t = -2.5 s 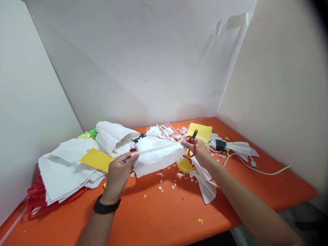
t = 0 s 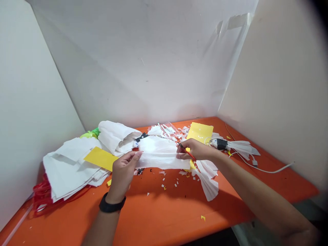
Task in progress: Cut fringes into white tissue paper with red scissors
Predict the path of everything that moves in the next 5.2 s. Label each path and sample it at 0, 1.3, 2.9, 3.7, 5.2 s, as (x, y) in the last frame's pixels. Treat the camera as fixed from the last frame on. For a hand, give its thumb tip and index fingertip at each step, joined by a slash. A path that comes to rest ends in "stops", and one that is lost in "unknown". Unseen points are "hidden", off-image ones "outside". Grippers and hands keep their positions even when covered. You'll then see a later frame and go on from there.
red-handled scissors: (189, 154) (196, 144) (189, 170) (193, 163) (189, 157)
white tissue paper sheet: (161, 159) (163, 157) (163, 161) (146, 154) (154, 164)
left hand: (140, 153)/(142, 153) (143, 153)/(143, 153) (178, 189)/(177, 184) (125, 157)/(110, 159) (186, 168)/(180, 165)
right hand: (178, 159)/(180, 158) (186, 141)/(189, 144) (180, 173)/(183, 176) (183, 161)/(176, 158) (182, 159)/(184, 157)

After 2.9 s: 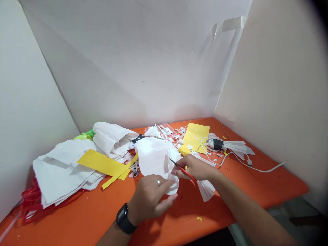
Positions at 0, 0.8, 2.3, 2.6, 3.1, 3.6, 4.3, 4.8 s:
red-handled scissors: (184, 172) (189, 164) (185, 158) (191, 158) (186, 153) (196, 156) (197, 215) (192, 208)
white tissue paper sheet: (159, 163) (141, 157) (150, 166) (151, 166) (153, 167) (153, 167) (156, 164) (158, 163)
left hand: (173, 191)/(173, 186) (119, 160)/(103, 163) (182, 169)/(176, 166) (186, 177)/(182, 177) (186, 180)/(184, 179) (187, 177)/(185, 179) (186, 180)/(183, 187) (186, 180)/(183, 185)
right hand: (176, 174)/(179, 178) (179, 162)/(172, 159) (178, 160)/(180, 158) (180, 158)/(181, 152) (186, 162)/(184, 157) (192, 155)/(183, 158) (195, 198)/(181, 223) (191, 192)/(175, 211)

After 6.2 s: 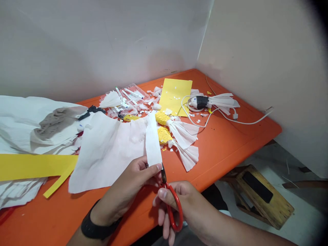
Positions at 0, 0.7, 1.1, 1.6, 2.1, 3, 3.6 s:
right hand: (159, 186)/(155, 208) (160, 193)/(151, 208) (161, 196)/(147, 208) (160, 198)/(151, 212) (161, 196)/(150, 208) (164, 188)/(147, 205) (160, 192)/(145, 205)

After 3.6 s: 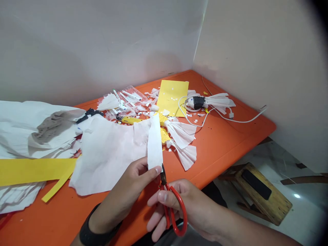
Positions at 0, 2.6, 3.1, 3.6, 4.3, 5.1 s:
red-handled scissors: (170, 201) (167, 88) (196, 48) (182, 69) (163, 97) hidden
white tissue paper sheet: (115, 152) (89, 159) (100, 160) (101, 161) (119, 171) (111, 175)
square yellow paper sheet: (172, 98) (166, 101) (176, 54) (169, 67) (159, 84) (159, 84)
left hand: (163, 166)/(162, 174) (130, 157)/(125, 170) (140, 162)/(134, 172) (141, 163)/(137, 173) (152, 202)/(142, 206) (151, 192)/(143, 196)
right hand: (158, 191)/(144, 205) (163, 96)/(166, 84) (190, 51)/(192, 50) unknown

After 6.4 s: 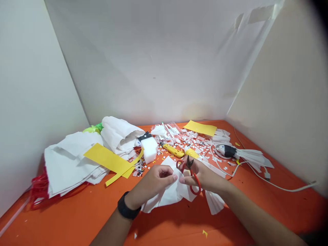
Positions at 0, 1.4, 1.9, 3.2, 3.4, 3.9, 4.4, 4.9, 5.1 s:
red-handled scissors: (190, 174) (223, 146) (225, 145) (194, 161) (192, 166) (195, 163) (196, 162) (199, 154) (203, 153)
white tissue paper sheet: (169, 188) (180, 160) (171, 162) (157, 176) (156, 176) (153, 173) (153, 173) (153, 177) (156, 177)
left hand: (179, 176)/(171, 183) (164, 172)/(164, 169) (146, 151)/(143, 149) (180, 188)/(178, 168) (180, 187)/(177, 167) (178, 182)/(172, 163) (185, 188)/(175, 159) (210, 222)/(208, 203) (190, 187)/(200, 177)
right hand: (180, 184)/(183, 170) (213, 141)/(217, 142) (217, 138)/(221, 141) (188, 162)/(195, 159) (189, 169)/(193, 163) (189, 165)/(194, 160) (186, 163)/(192, 159) (190, 152)/(195, 153) (192, 151)/(196, 152)

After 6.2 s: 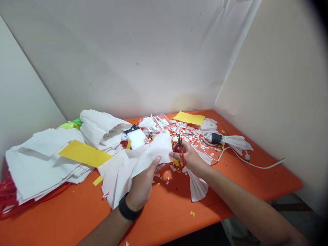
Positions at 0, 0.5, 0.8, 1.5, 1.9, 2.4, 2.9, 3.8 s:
red-handled scissors: (179, 152) (180, 153) (179, 152) (183, 151) (174, 196) (171, 189) (173, 185) (174, 186)
right hand: (169, 155)/(175, 149) (168, 156)/(175, 149) (168, 157)/(175, 150) (171, 151)/(177, 148) (164, 195)/(169, 200) (157, 190)/(165, 194) (160, 180)/(167, 191) (162, 180)/(168, 193)

